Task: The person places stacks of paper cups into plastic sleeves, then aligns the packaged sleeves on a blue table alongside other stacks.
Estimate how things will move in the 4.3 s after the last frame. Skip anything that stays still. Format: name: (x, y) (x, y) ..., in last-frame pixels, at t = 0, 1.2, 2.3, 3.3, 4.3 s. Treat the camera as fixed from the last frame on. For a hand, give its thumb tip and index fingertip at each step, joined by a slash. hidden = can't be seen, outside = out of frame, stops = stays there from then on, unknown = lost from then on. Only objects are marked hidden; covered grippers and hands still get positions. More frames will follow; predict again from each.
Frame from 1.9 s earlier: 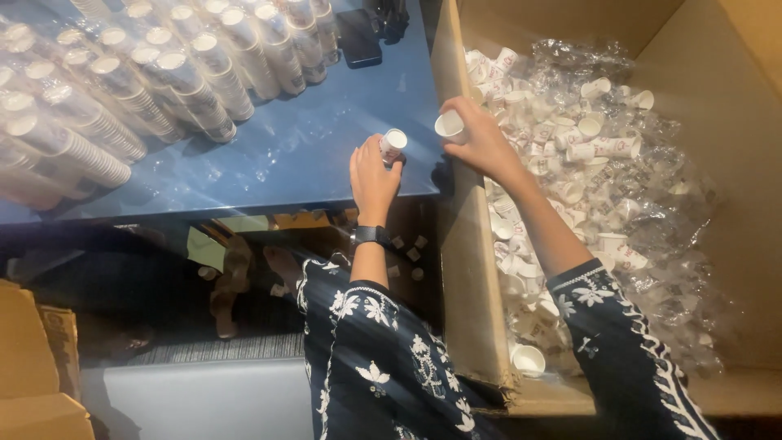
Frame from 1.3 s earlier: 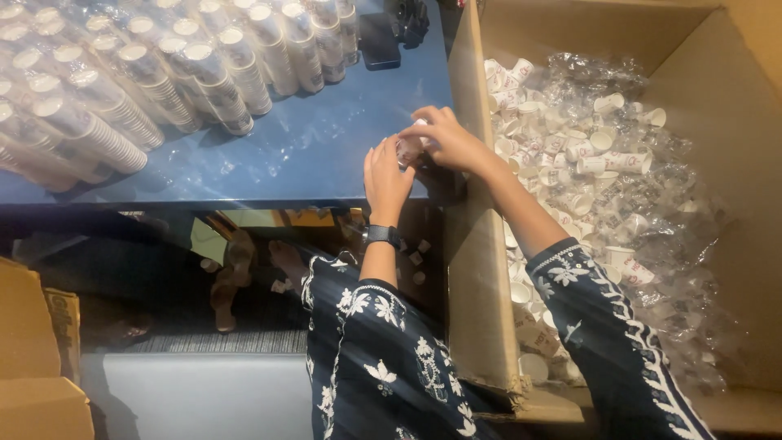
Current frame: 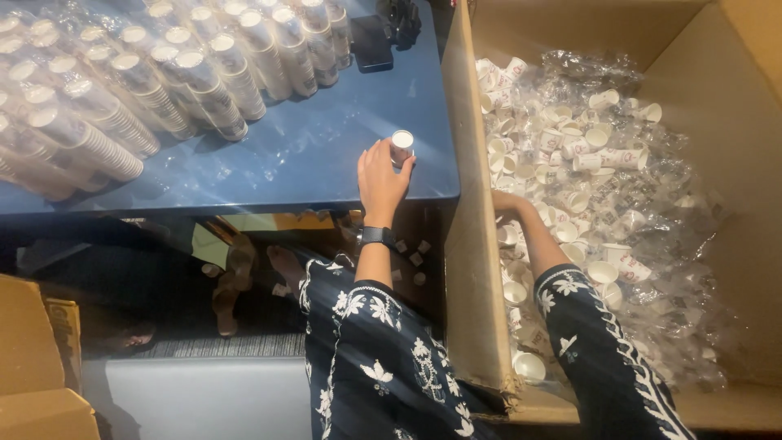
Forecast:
white paper cup: hidden hidden (540, 78) (410, 144) hidden
left hand: (413, 159)/(392, 141) (401, 166)/(381, 129) (421, 163)/(398, 140) stops
right hand: (473, 208)/(472, 200) (418, 166)/(386, 130) (533, 71)/(534, 60) (496, 155)/(501, 150) (418, 174)/(388, 144)

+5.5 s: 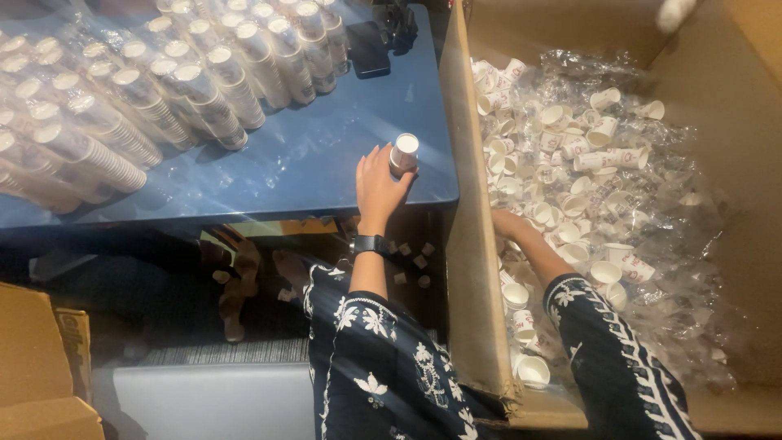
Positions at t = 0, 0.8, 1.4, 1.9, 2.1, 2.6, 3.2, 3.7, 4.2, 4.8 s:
white paper cup: hidden hidden (504, 95) (395, 153) (397, 152) (406, 145) (406, 145) (406, 145) (406, 145) hidden
white paper cup: hidden hidden hidden hidden hidden hidden hidden (532, 116) (581, 38) (405, 142)
right hand: (477, 218)/(476, 214) (479, 219)/(480, 210) (500, 97)/(498, 82) (392, 164)/(380, 131) (396, 160)/(390, 137) (494, 122)/(485, 119) (461, 228)/(464, 221) (524, 122)/(542, 117) (573, 58)/(604, 33) (428, 151)/(415, 131)

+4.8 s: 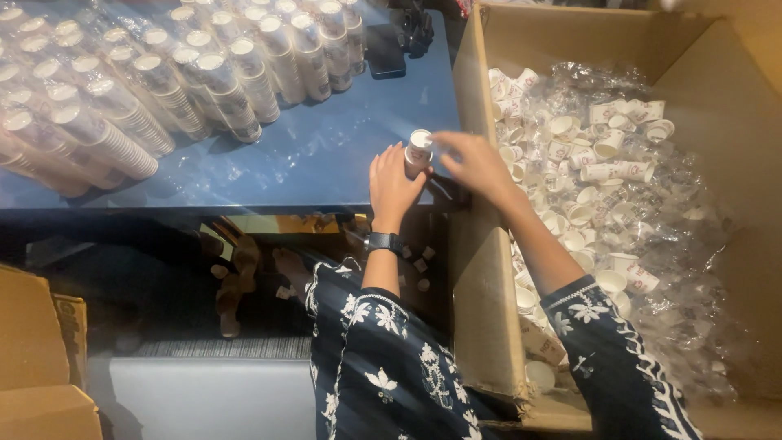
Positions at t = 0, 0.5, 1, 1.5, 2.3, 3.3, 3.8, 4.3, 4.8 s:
white paper cup: hidden hidden hidden (561, 117) (417, 141) (422, 141) (422, 141) hidden hidden
white paper cup: hidden hidden hidden hidden hidden hidden (550, 97) (425, 128) (419, 127)
right hand: (445, 155)/(432, 134) (477, 226)/(472, 218) (488, 202)/(486, 184) (554, 114)/(575, 104) (432, 156)/(426, 132) (496, 224)/(497, 213) (541, 107)/(564, 75) (431, 130)/(432, 106) (444, 141)/(417, 122)

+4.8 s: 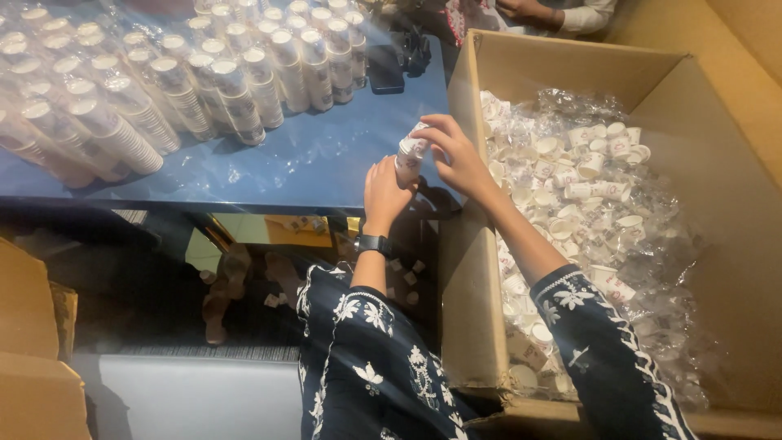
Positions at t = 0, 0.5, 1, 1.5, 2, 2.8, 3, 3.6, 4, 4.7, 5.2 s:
white paper cup: hidden hidden hidden hidden (418, 124) (427, 142) stops
left hand: (416, 183)/(399, 158) (416, 182)/(394, 161) (415, 182)/(394, 161) (418, 183)/(396, 163) (419, 184)/(397, 166) (421, 185)/(399, 163) (423, 182)/(399, 157) (424, 181)/(397, 157) (424, 178)/(401, 160) (428, 182)/(400, 156) (384, 167)/(362, 146)
right hand: (438, 152)/(414, 134) (464, 158)/(447, 137) (484, 257)/(481, 240) (485, 222)/(480, 217) (422, 107)/(417, 106) (623, 256)/(635, 247) (584, 275)/(592, 259) (575, 297)/(551, 273) (654, 237)/(635, 211) (542, 286)/(535, 285) (542, 313)/(528, 310)

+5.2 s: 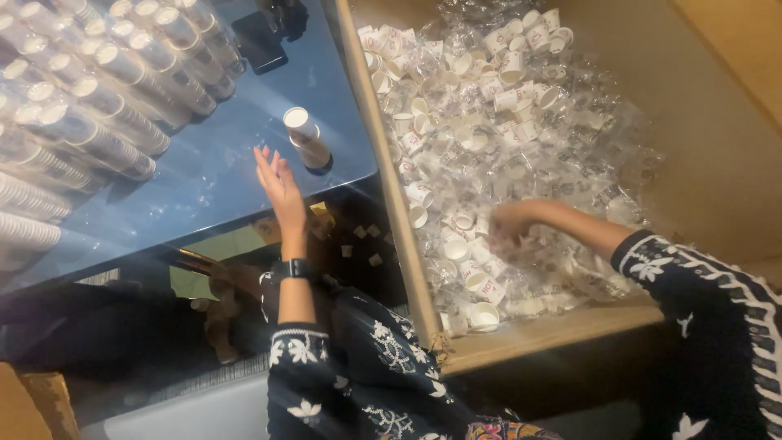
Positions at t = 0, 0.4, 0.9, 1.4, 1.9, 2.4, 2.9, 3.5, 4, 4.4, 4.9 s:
white paper cup: hidden (457, 167) (330, 83) (313, 92) (290, 120) (297, 115) (286, 113) (286, 113) (286, 113) hidden hidden
white paper cup: hidden hidden hidden hidden hidden hidden (453, 246) (422, 213) (433, 210) (272, 88) (293, 106)
left hand: (284, 161)/(255, 147) (454, 203)/(441, 150) (285, 104)/(275, 86) (307, 106)/(292, 74) (281, 126)/(261, 114) (305, 129)/(271, 114) (308, 139)/(228, 114) (419, 233)/(414, 182) (425, 240)/(424, 192) (275, 105)/(246, 77) (291, 144)/(221, 118)
right hand: (510, 242)/(497, 243) (467, 156)/(463, 153) (459, 184)/(446, 161) (461, 197)/(446, 173) (466, 229)/(449, 207) (480, 281)/(464, 282) (472, 278)/(452, 278) (450, 236)/(408, 229) (443, 212)/(427, 214) (452, 181)/(441, 184) (471, 293)/(459, 282)

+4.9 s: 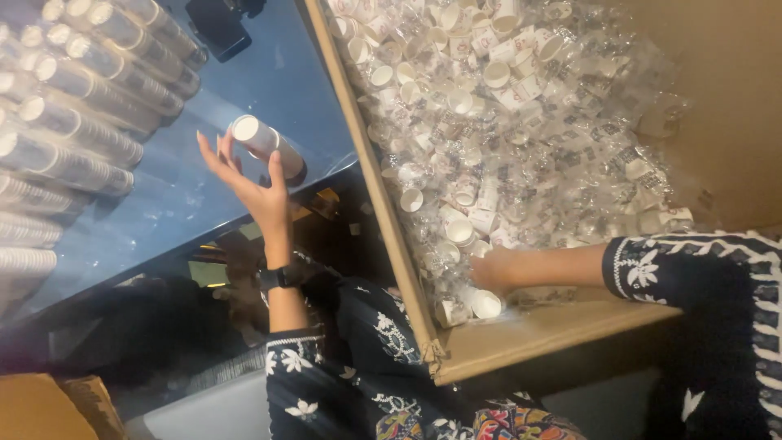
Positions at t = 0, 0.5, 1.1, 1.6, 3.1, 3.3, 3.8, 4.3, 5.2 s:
white paper cup: hidden (454, 201) (229, 136) (270, 135) (256, 142) (256, 142) (256, 142) hidden hidden
white paper cup: hidden hidden hidden hidden (458, 187) (465, 195) (318, 158) (268, 141) (258, 147)
white paper cup: hidden hidden hidden hidden hidden hidden (490, 138) (477, 154) (354, 190)
left hand: (278, 154)/(200, 136) (452, 236)/(445, 178) (268, 134)/(233, 117) (299, 135)/(257, 123) (452, 227)/(424, 169) (462, 230)/(454, 176) (336, 170)/(301, 134) (287, 141)/(249, 125) (381, 205)/(336, 163)
right hand: (486, 283)/(473, 272) (462, 167)/(447, 182) (474, 229)/(459, 224) (486, 249)/(472, 239) (489, 176)/(473, 175) (483, 170)/(473, 167) (507, 122)/(498, 117) (494, 133)/(486, 132) (468, 205)/(459, 198)

